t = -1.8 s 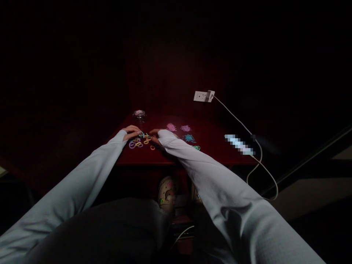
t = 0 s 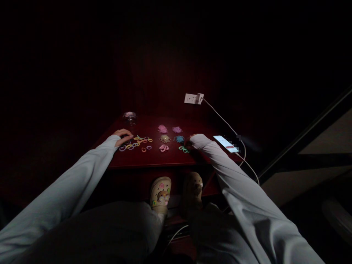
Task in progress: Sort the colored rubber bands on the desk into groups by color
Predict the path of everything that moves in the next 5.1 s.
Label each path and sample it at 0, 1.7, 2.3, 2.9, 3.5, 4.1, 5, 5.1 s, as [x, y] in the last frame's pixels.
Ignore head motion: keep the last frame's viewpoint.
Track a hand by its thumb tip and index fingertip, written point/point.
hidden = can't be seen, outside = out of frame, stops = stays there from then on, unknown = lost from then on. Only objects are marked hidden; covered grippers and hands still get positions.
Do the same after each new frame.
green rubber band: hidden [182, 129] [187, 146] [184, 145] hidden hidden hidden hidden
left hand: [133, 135]/[132, 138] [129, 130]/[132, 135] [131, 132]/[133, 137] [132, 132]/[132, 136] [135, 136]/[135, 137] [124, 135]/[126, 136] [128, 136]/[127, 137] [129, 136]/[127, 138]
right hand: [189, 146]/[184, 146] [182, 132]/[184, 134] [186, 147]/[189, 146] [181, 149]/[185, 145] [168, 138]/[169, 139] [149, 140]/[149, 136] [145, 141]/[147, 141] [146, 143]/[148, 143]

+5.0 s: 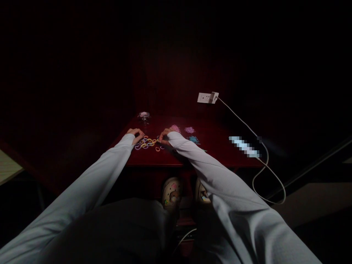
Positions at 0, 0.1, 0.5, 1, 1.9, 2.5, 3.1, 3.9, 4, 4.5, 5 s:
bunch of yellow rubber bands: [158, 139] [159, 138] [158, 144] [157, 146] [154, 141] [159, 138] [159, 137] [168, 141] [173, 143] [179, 158] [176, 155]
right hand: [159, 141]/[160, 141] [159, 143]/[161, 143] [159, 148]/[160, 148] [158, 150]/[158, 149] [153, 146]/[153, 145] [161, 137]/[161, 139] [159, 135]/[158, 136] [159, 137]/[165, 140] [162, 138]/[171, 141] [168, 159]/[177, 161] [171, 153]/[175, 153]

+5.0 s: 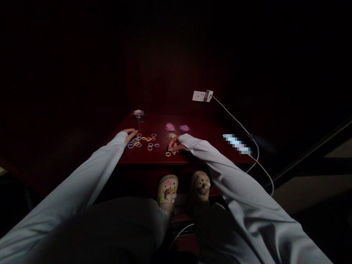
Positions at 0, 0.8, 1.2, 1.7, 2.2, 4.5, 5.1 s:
small bunch of yellow rubber bands: hidden [146, 139] [146, 139] [146, 139] [147, 138] hidden [169, 155]
left hand: [138, 131]/[136, 136] [138, 131]/[136, 136] [140, 134]/[138, 135] [138, 137]/[139, 137] [139, 140]/[139, 140] stops
right hand: [166, 151]/[169, 151] [165, 154]/[170, 155] [160, 139]/[163, 143] [150, 139]/[148, 138] [150, 136]/[150, 135] unknown

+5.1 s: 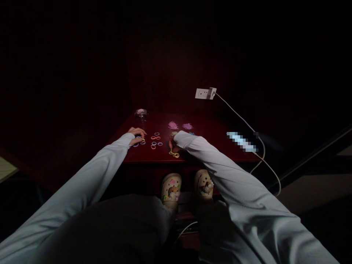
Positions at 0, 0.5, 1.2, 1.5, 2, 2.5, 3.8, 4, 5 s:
yellow rubber band: hidden hidden [142, 141] [142, 141] [147, 140] [153, 138] hidden hidden hidden
left hand: [143, 139]/[142, 140] [143, 138]/[142, 140] [140, 132]/[141, 137] [136, 127]/[140, 134] [137, 135]/[137, 136] [140, 136]/[139, 137] [142, 139]/[142, 137] [145, 141]/[143, 140] [168, 136]/[164, 137]
right hand: [170, 153]/[172, 150] [171, 155]/[173, 151] [166, 156]/[171, 153] [149, 142]/[147, 141] [148, 140]/[148, 142] [154, 139]/[156, 140] [177, 147]/[181, 152] [181, 141]/[183, 150] [183, 144]/[181, 150]

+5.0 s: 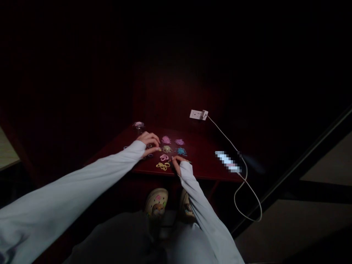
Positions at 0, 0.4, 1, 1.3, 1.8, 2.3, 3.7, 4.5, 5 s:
bunch of purple rubber bands: hidden [127, 151] [127, 151] [127, 151] [127, 151] [128, 151] [132, 154] [137, 151] [143, 154]
left hand: [158, 148]/[155, 149] [164, 165]/[165, 166] [162, 168]/[161, 163] [164, 167]/[163, 163] [124, 154]/[126, 150] [128, 152]/[127, 153] [133, 153]/[132, 150] [136, 152]/[135, 151] [143, 156]/[143, 153]

